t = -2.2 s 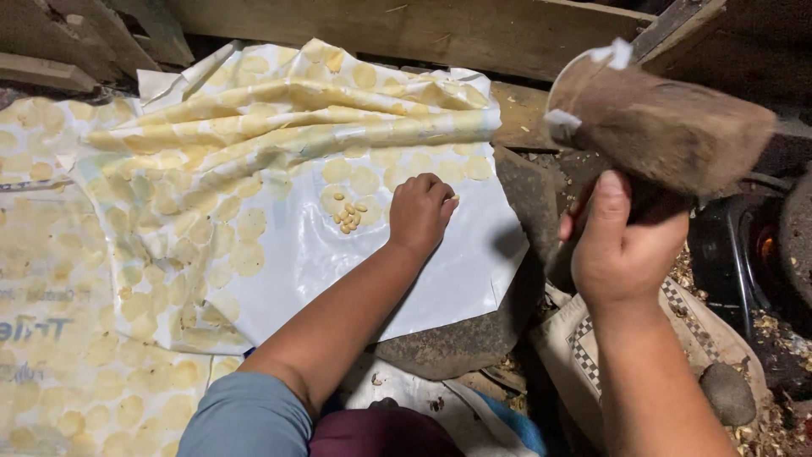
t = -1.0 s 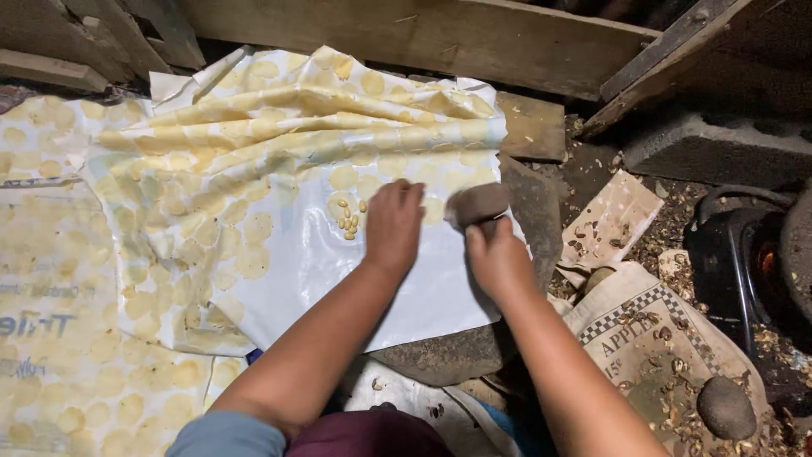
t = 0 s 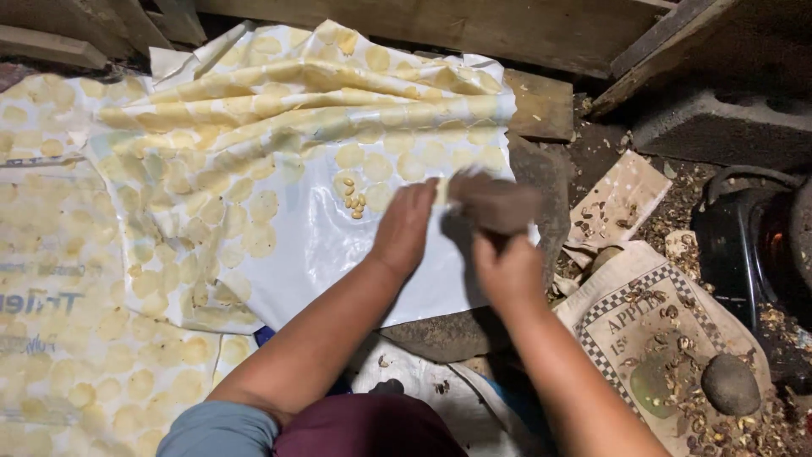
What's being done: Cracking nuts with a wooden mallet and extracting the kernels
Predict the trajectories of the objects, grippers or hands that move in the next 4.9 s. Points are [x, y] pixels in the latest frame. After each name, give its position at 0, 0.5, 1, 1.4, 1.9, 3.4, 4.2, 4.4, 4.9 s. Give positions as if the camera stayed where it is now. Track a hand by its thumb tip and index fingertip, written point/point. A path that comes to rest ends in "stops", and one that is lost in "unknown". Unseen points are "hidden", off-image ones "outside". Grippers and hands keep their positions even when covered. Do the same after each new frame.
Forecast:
wooden-handled mallet: [495, 207] [481, 193] [637, 171] [464, 205] [469, 198] [468, 236] [513, 264] [512, 261] [707, 151]
left hand: [434, 204]/[438, 177] [355, 189]/[358, 178] [447, 221]/[450, 197] [360, 204]/[356, 189] [417, 241]/[418, 221] [355, 201]/[338, 202] [346, 194]/[342, 191] [359, 185]/[354, 186] [498, 196]/[495, 192]
right hand: [469, 239]/[495, 255] [463, 225]/[490, 223] [573, 209]/[578, 209] [460, 237]/[482, 234] [454, 230]/[479, 241] [462, 264]/[481, 268] [505, 292]/[534, 282] [507, 286]/[530, 284] [644, 175]/[626, 206]

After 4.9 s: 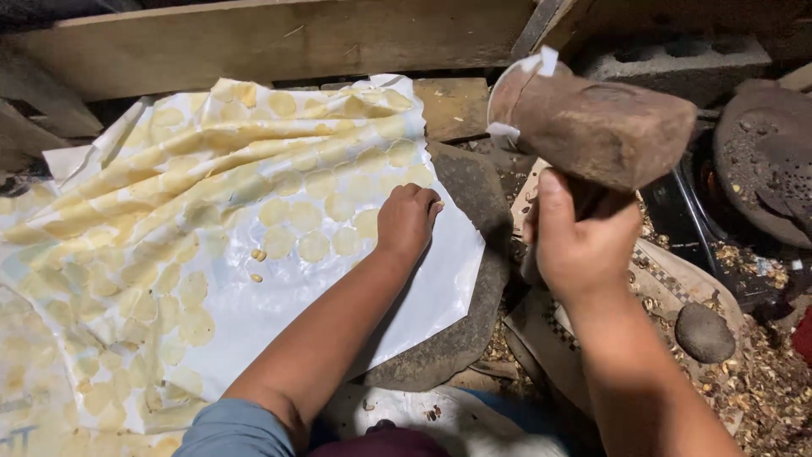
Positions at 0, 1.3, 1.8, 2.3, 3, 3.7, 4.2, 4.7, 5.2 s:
wooden-handled mallet: [594, 133] [637, 85] [463, 183] [471, 180] [445, 229] [642, 170] [601, 198] [555, 215] [453, 258]
left hand: [439, 207]/[435, 203] [438, 210]/[436, 189] [290, 260]/[289, 247] [383, 257]/[385, 246] [290, 284]/[291, 274] [414, 254]/[413, 229] [474, 269]/[483, 246] [426, 250]/[428, 219] [198, 277]/[160, 264]
right hand: [545, 169]/[538, 203] [586, 132]/[588, 130] [459, 206]/[469, 212] [455, 215]/[473, 220] [439, 261]/[464, 249] [577, 233]/[588, 221] [566, 255]/[582, 240] [510, 258]/[509, 268] [464, 273]/[469, 273]

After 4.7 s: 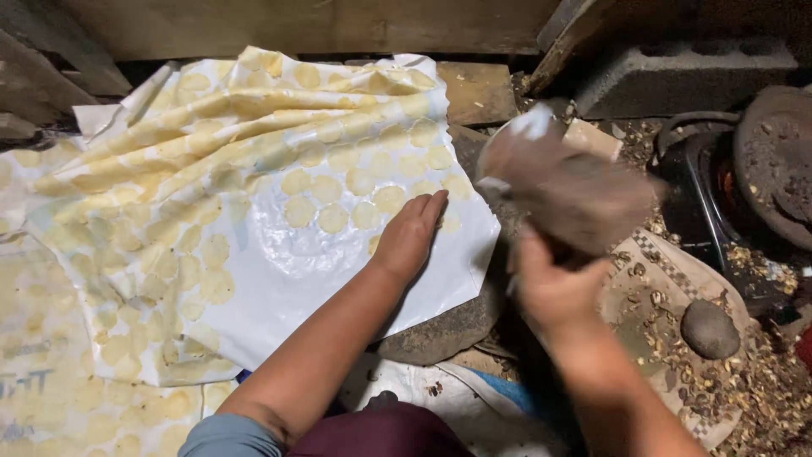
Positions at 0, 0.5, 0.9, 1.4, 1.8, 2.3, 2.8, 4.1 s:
wooden-handled mallet: [571, 190] [463, 235] [463, 235] [451, 218] [483, 217] [614, 271] [662, 321] [661, 307]
white plastic sheet with flattened chips: [266, 213] [266, 213] [282, 210] [283, 214] [281, 217] [282, 216] [281, 213] [327, 230]
left hand: [439, 223]/[444, 193] [218, 234]/[181, 220] [276, 238]/[230, 209] [329, 223]/[304, 173] [338, 227]/[316, 176] [179, 236]/[133, 219] [119, 330]/[93, 338] [89, 295]/[98, 298]
right hand: [525, 227]/[524, 237] [476, 245]/[480, 248] [436, 91]/[442, 94] [448, 248]/[468, 231] [476, 252]/[490, 235] [602, 273]/[596, 267] [633, 331]/[654, 354] [526, 227]/[534, 242]

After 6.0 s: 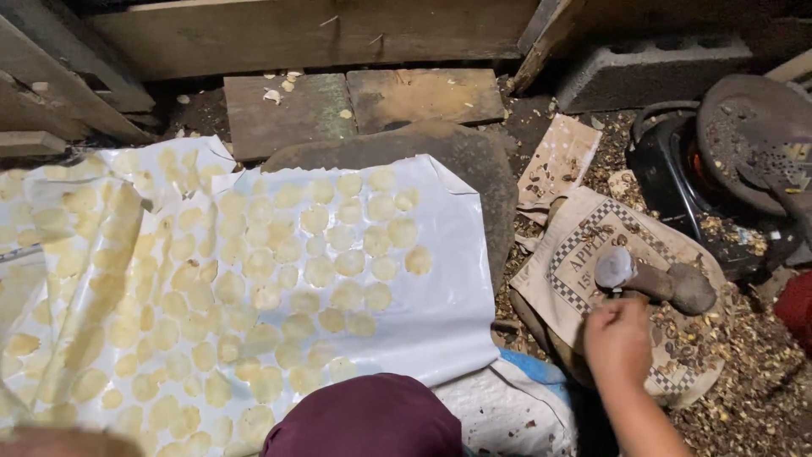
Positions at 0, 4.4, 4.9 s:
white plastic sheet with flattened chips: [266, 298] [772, 238] [772, 238]
perforated metal spatula: [774, 159] [795, 174] [764, 177]
right hand: [594, 319]/[605, 323] outside/[809, 242] outside

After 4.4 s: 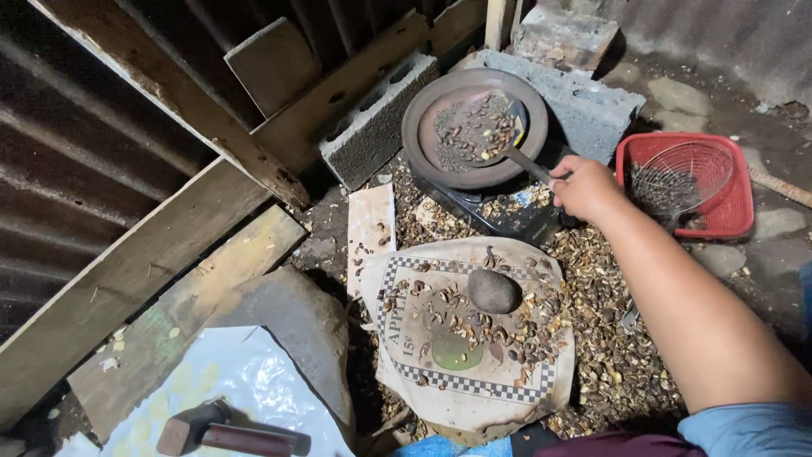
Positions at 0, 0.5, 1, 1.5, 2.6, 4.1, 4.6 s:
perforated metal spatula: [497, 137] [484, 152] [484, 152] [484, 152] [476, 150] [711, 171] [701, 172]
wire mesh strainer: [685, 184] [685, 184] [671, 205] [736, 131] [344, 132] [480, 147] [480, 147]
right hand: [557, 185]/[553, 177] [582, 206]/[594, 213] [615, 256]/[616, 268] [600, 246]/[606, 248] [536, 196]/[528, 190] [708, 243]/[713, 230] [475, 334]/[454, 322]

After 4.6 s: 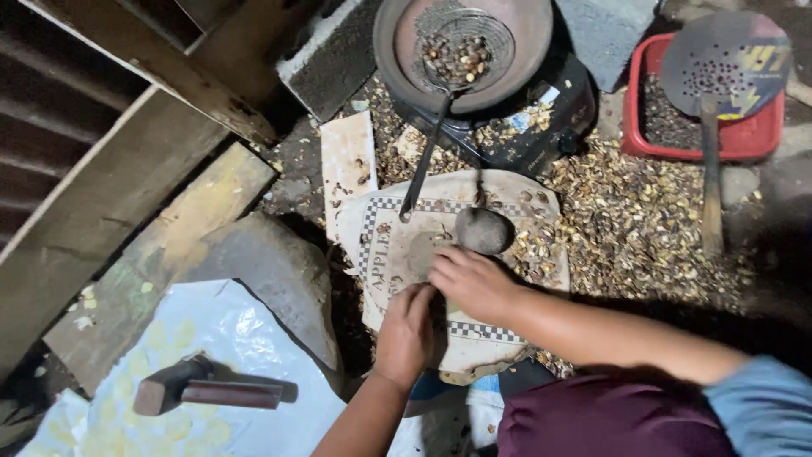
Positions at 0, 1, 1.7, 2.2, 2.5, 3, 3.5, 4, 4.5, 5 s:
wire mesh strainer: [459, 66] [465, 48] [463, 60] [479, 61] stops
round grey stone: [483, 231] [483, 231] [483, 231] [483, 231] [483, 231] [476, 226] [435, 279] [489, 255] [455, 256] [430, 255]
handful of roasted nuts: hidden hidden [450, 55] [457, 45] [444, 62] [401, 251] hidden hidden hidden hidden
left hand: [430, 314]/[433, 283] [447, 294]/[446, 271] [547, 371]/[562, 360] [451, 299]/[463, 285] [411, 265]/[422, 257] [380, 232]/[401, 221] [406, 264]/[410, 255] [458, 264]/[454, 256] [431, 274]/[428, 258] [428, 276]/[418, 257]
right hand: [455, 282]/[433, 270] [538, 156]/[546, 124] [591, 130]/[580, 117] [433, 54]/[468, 40] [441, 58]/[448, 53] [429, 208]/[422, 179] [425, 282]/[417, 269] [483, 264]/[482, 231] [445, 271]/[446, 241] [429, 273]/[424, 243]

